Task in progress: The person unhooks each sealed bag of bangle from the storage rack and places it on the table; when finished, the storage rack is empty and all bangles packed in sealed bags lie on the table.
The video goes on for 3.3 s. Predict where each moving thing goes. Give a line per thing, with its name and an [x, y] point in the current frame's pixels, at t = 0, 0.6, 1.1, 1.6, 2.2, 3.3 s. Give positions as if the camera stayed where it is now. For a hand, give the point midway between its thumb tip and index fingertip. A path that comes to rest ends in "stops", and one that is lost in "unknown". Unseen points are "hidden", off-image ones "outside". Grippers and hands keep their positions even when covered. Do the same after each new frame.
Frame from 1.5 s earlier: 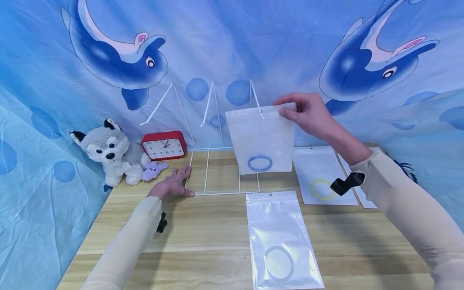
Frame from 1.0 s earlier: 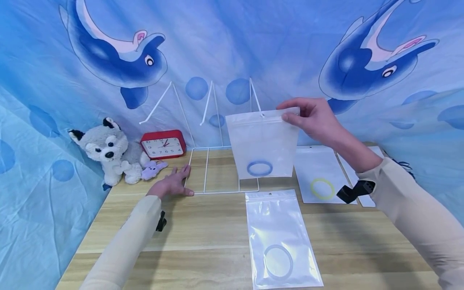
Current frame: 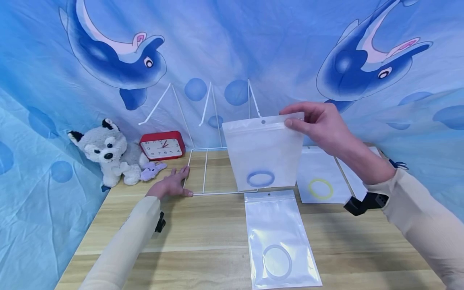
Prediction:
white sealed bag with blue bangle: [264, 154] [246, 171] [218, 194] [208, 227] [213, 234] [216, 242]
right hand: [281, 117] [263, 137] [234, 169] [221, 186] [220, 192] [224, 199]

